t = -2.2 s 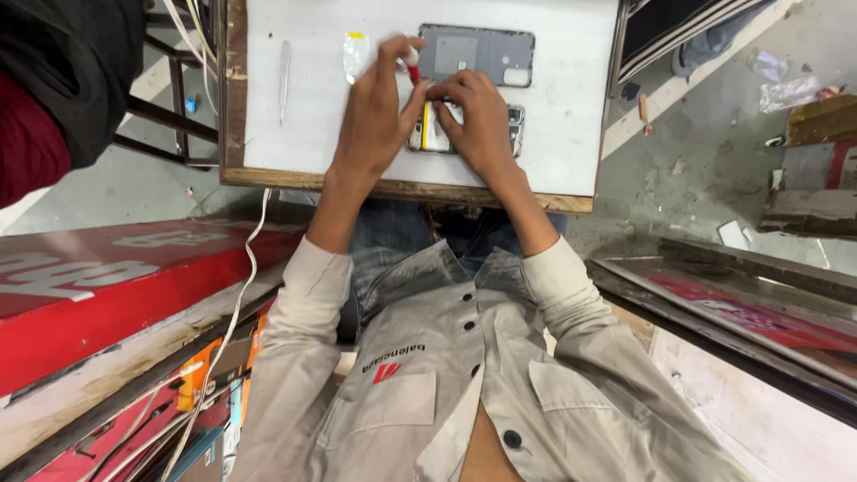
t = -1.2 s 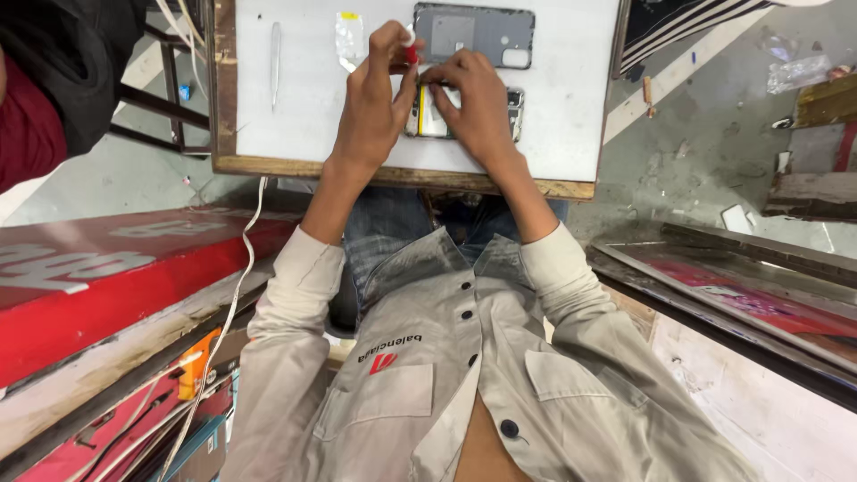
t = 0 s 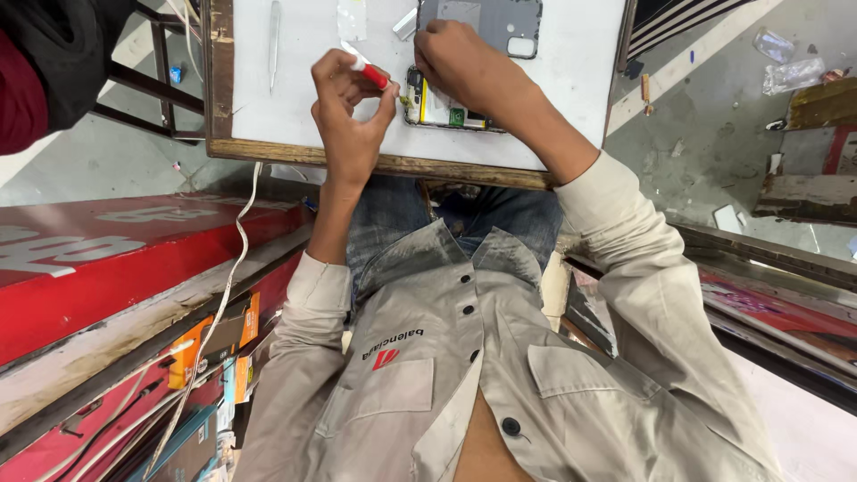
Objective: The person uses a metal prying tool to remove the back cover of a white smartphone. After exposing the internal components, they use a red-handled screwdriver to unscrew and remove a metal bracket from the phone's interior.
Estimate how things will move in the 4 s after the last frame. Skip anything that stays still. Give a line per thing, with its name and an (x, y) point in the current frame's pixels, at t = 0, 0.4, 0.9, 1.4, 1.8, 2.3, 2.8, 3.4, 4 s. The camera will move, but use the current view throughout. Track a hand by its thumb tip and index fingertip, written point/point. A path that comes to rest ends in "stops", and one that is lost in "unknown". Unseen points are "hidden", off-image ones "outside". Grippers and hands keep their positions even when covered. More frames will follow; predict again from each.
red-handled screwdriver: (376, 78) (385, 89) (386, 91) (391, 92) (395, 93) (393, 93) (394, 98) (400, 99) (400, 108)
left hand: (394, 84)/(354, 54) (402, 101)/(372, 71) (402, 101)/(373, 71) (405, 103)/(376, 70) (409, 103)/(383, 71) (407, 105)/(381, 76) (407, 109)/(386, 79) (408, 110)/(396, 84) (417, 106)/(398, 83)
right hand: (418, 59)/(429, 56) (423, 65)/(429, 56) (423, 60)/(427, 54) (422, 66)/(428, 56) (426, 65)/(429, 55) (464, 20)/(464, 34) (643, 40)/(637, 44) (567, 57)/(565, 30) (426, 74)/(427, 65)

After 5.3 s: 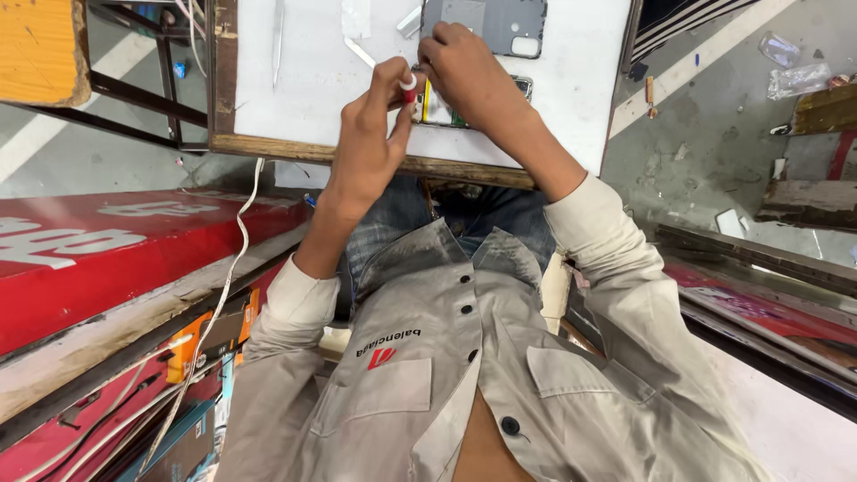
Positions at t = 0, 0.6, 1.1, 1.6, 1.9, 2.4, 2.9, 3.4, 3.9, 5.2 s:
red-handled screwdriver: (408, 91) (411, 102) (413, 109) (416, 98) (408, 93) (392, 93) (407, 102) (398, 109) stops
left hand: (416, 99)/(403, 65) (417, 112)/(405, 78) (421, 107)/(406, 82) (424, 104)/(411, 72) (419, 98)/(401, 67) (420, 101)/(388, 70) (420, 104)/(402, 89) (413, 113)/(390, 92) (408, 117)/(381, 98) (417, 117)/(396, 92)
right hand: (422, 64)/(427, 55) (421, 70)/(432, 55) (441, 113)/(438, 88) (439, 115)/(435, 87) (440, 119)/(435, 88) (447, 116)/(443, 104) (532, 105)/(529, 90) (532, 110)/(527, 97) (531, 116)/(524, 104) (538, 107)/(537, 98)

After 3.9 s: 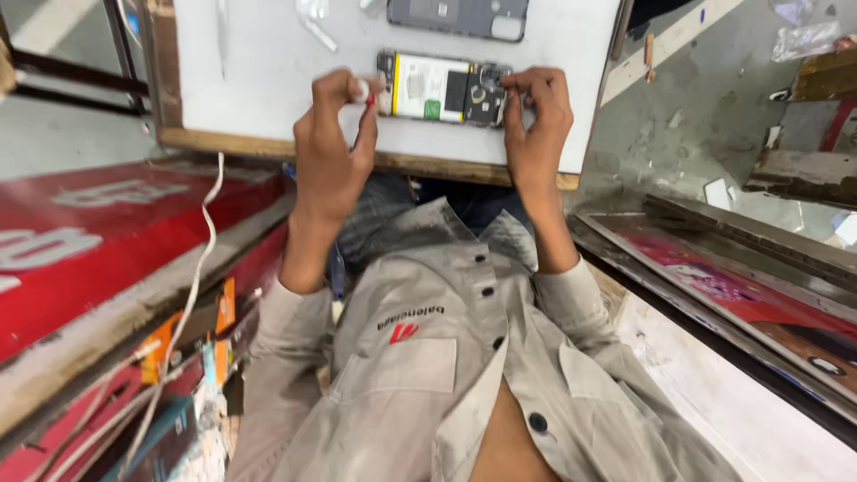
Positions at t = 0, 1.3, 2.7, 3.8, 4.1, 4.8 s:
red-handled screwdriver: (368, 98) (374, 97) (361, 53) (371, 65) (374, 62) (353, 56)
left hand: (380, 102)/(348, 83) (389, 103)/(363, 80) (376, 59)/(346, 29) (378, 62)/(356, 42) (381, 60)/(358, 32) (383, 57)/(348, 29)
right hand: (516, 96)/(508, 84) (523, 87)/(522, 77) (524, 77)/(519, 67) stops

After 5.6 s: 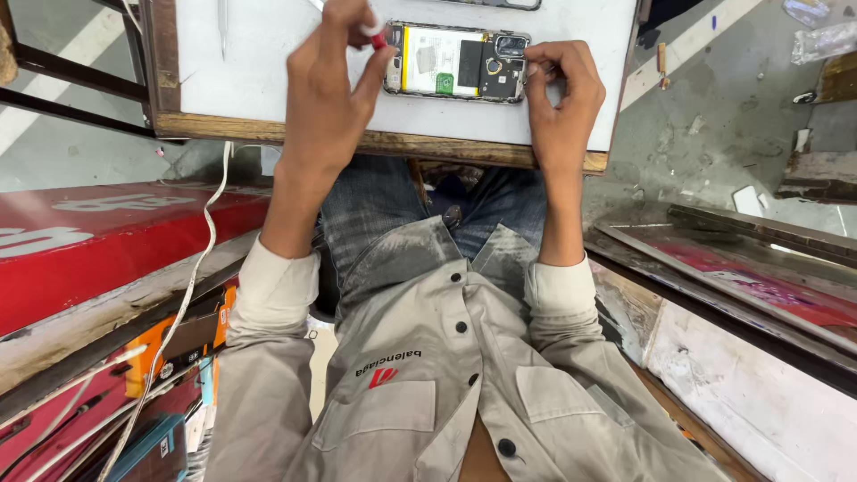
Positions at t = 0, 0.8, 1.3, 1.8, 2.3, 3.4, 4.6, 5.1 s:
red-handled screwdriver: (378, 40) (409, 9) (431, 3) (467, 38) (477, 53) (527, 72) (499, 65) (489, 59)
left hand: (394, 39)/(362, 9) (432, 18)/outside outside (483, 59)/(461, 7) (487, 72)/(472, 20) (502, 96)/(530, 48) (499, 80)/(513, 25) (511, 77)/(501, 20)
right hand: (535, 65)/(532, 53) (522, 65)/(524, 49) (472, 24)/(480, 11) (525, 11)/outside (496, 106)/(525, 30) (503, 106)/(528, 27) (500, 109)/(532, 23) (515, 111)/(536, 20)

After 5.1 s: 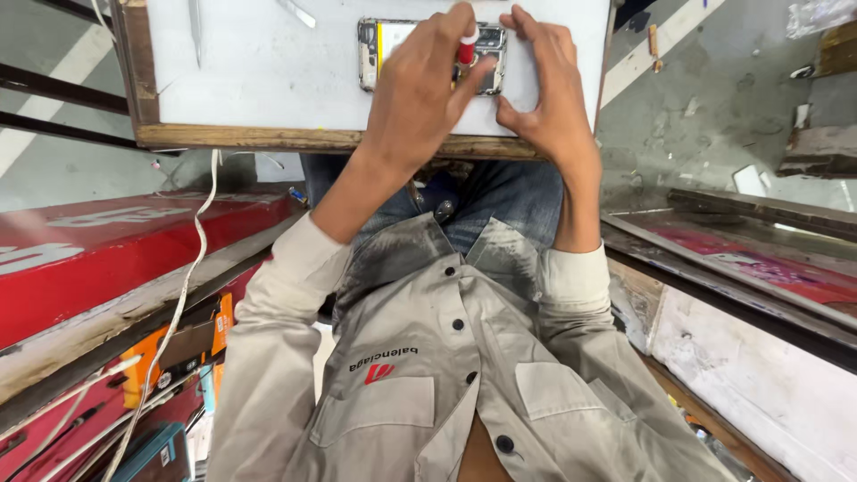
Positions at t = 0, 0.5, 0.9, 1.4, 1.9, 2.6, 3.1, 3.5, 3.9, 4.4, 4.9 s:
red-handled screwdriver: (466, 51) (463, 54) (454, 48) (461, 61) (465, 59) (453, 50) (457, 50) (451, 35) outside outside (461, 3)
left hand: (490, 68)/(475, 11) (484, 67)/(468, 22) (479, 59)/(454, 18) (485, 67)/(466, 29) (469, 75)/(461, 21) (485, 67)/(452, 26) (477, 62)/(459, 14) (471, 50)/(444, 6) (459, 7)/outside (478, 8)/outside (488, 7)/outside
right hand: (501, 103)/(514, 9) (501, 102)/(514, 12) (501, 102)/(511, 14) (501, 102)/(509, 16) (499, 106)/(509, 17) (500, 106)/(508, 16) (499, 103)/(510, 14) (497, 105)/(507, 16) (488, 104)/(497, 25) (489, 105)/(504, 20) (491, 105)/(507, 21)

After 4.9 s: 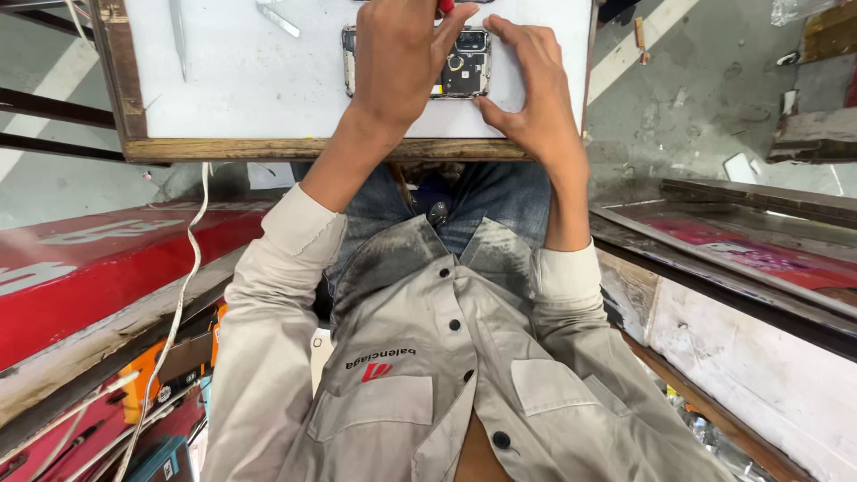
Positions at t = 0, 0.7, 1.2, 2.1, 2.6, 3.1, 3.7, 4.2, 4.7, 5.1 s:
red-handled screwdriver: (445, 7) (449, 1) outside outside outside outside outside outside outside outside

